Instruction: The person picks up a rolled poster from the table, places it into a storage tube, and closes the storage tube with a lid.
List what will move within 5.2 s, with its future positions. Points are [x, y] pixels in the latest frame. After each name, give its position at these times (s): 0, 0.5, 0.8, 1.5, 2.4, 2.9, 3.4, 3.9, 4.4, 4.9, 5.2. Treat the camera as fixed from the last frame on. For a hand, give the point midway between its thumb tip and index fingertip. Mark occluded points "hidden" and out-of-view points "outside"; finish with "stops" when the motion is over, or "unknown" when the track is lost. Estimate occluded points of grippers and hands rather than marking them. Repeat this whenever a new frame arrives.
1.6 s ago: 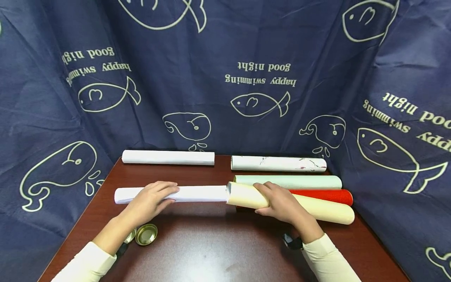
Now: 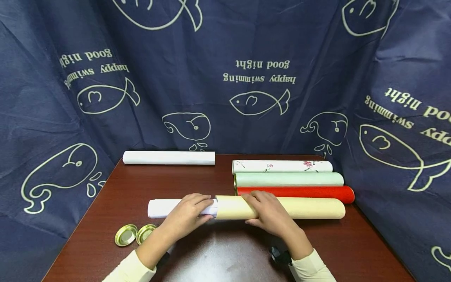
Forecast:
rolled white poster: [190, 208] [185, 208] [185, 208] [190, 211] [202, 214] [206, 216] hidden hidden hidden hidden hidden
pale yellow storage tube: [280, 208] [278, 209] [278, 210] [278, 211] [275, 212] [273, 212] stops
gold metal lid: [147, 233] [147, 233] [147, 233] [147, 233] [147, 233] [147, 233] [147, 233] [147, 234] [147, 234] [151, 235] [165, 230]
left hand: [216, 210] [219, 216] [215, 217] [184, 213] [204, 216] [205, 219] [217, 224] [180, 225] [158, 238] [162, 238] [177, 231]
right hand: [247, 210] [246, 212] [246, 212] [247, 213] [244, 215] [242, 215] stops

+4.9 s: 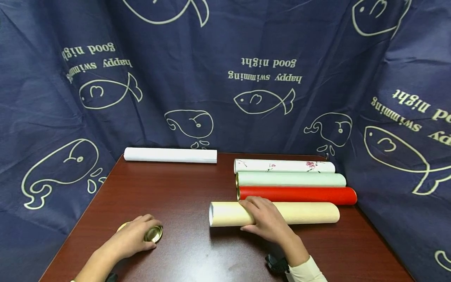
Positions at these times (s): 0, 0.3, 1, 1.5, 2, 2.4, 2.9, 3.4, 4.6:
pale yellow storage tube: [275, 213] [274, 213] [275, 215] [276, 213] [295, 214] [305, 209] [300, 200] [295, 191] [293, 188]
gold metal lid: [153, 233] [168, 229] [210, 216] [211, 214] [231, 216] [242, 208] [241, 199] [240, 193] [238, 191]
red storage tube: [297, 195] [297, 195] [297, 195] [297, 195] [297, 195] [297, 195] [293, 183] [288, 174] [287, 173]
mint green storage tube: [291, 179] [291, 179] [291, 179] [291, 179] [291, 179] [291, 179] [287, 170] [282, 162] [282, 160]
left hand: [164, 236] [179, 230] [217, 215] [220, 214] [206, 216] [182, 202] [174, 177] [175, 166] [190, 157]
right hand: [244, 216] [244, 217] [245, 218] [245, 217] [262, 217] [273, 211] [271, 201] [268, 194] [290, 189]

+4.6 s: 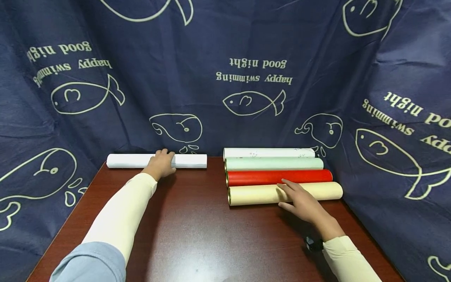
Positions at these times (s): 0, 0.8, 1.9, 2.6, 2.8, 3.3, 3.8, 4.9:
rolled white poster: [157, 161] [157, 164] [144, 184] [139, 191] [139, 192] [140, 193] [140, 195] [135, 195]
white floral storage tube: [269, 153] [269, 153] [269, 153] [269, 153] [269, 153] [266, 155] [252, 156] [242, 153]
left hand: [178, 162] [180, 166] [175, 185] [170, 193] [170, 195] [171, 195] [169, 197] [164, 197]
right hand: [282, 194] [283, 190] [271, 173] [243, 157] [238, 154] [231, 153] [220, 158] [210, 155]

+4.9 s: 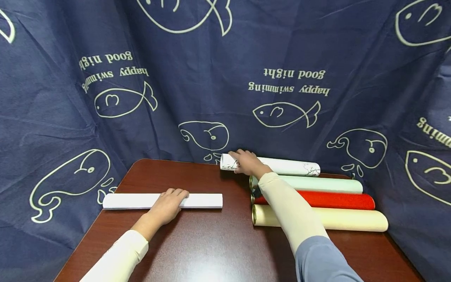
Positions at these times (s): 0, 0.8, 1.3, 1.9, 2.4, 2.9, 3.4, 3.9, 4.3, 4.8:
rolled white poster: [163, 201] [165, 201] [171, 199] [184, 206] [190, 207] [199, 217] [202, 220] [201, 227] [209, 231] [226, 231]
white floral storage tube: [270, 165] [310, 174] [332, 210] [330, 229] [324, 231] [314, 233] [314, 232] [312, 234] stops
left hand: [188, 203] [191, 202] [197, 203] [209, 212] [225, 218] [247, 230] [231, 227] [210, 230] [236, 235] [229, 237]
right hand: [236, 164] [260, 169] [279, 198] [277, 219] [273, 222] [264, 226] [264, 227] [261, 231] [258, 234] [258, 234]

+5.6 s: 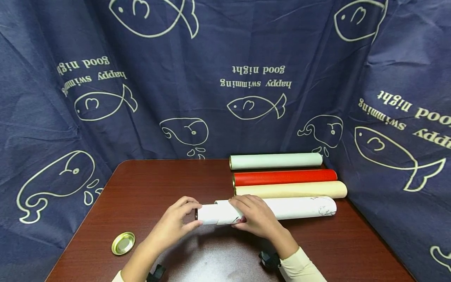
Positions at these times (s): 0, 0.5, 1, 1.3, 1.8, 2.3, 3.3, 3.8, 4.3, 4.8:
white floral storage tube: [276, 209] [275, 209] [275, 208] [276, 207] [275, 208] [274, 209] [275, 208] [276, 208] [294, 200] hidden
gold metal lid: [123, 244] [123, 244] [123, 244] [123, 244] [125, 243] [161, 232] [213, 210] [214, 210] [234, 202] hidden
left hand: [206, 217] [223, 218] [183, 224] [146, 234] [136, 245] [173, 232] [223, 211] [224, 213] [198, 221] unknown
right hand: [235, 214] [234, 214] [235, 213] [236, 211] [235, 211] [234, 213] [234, 211] [233, 214] [253, 204] unknown

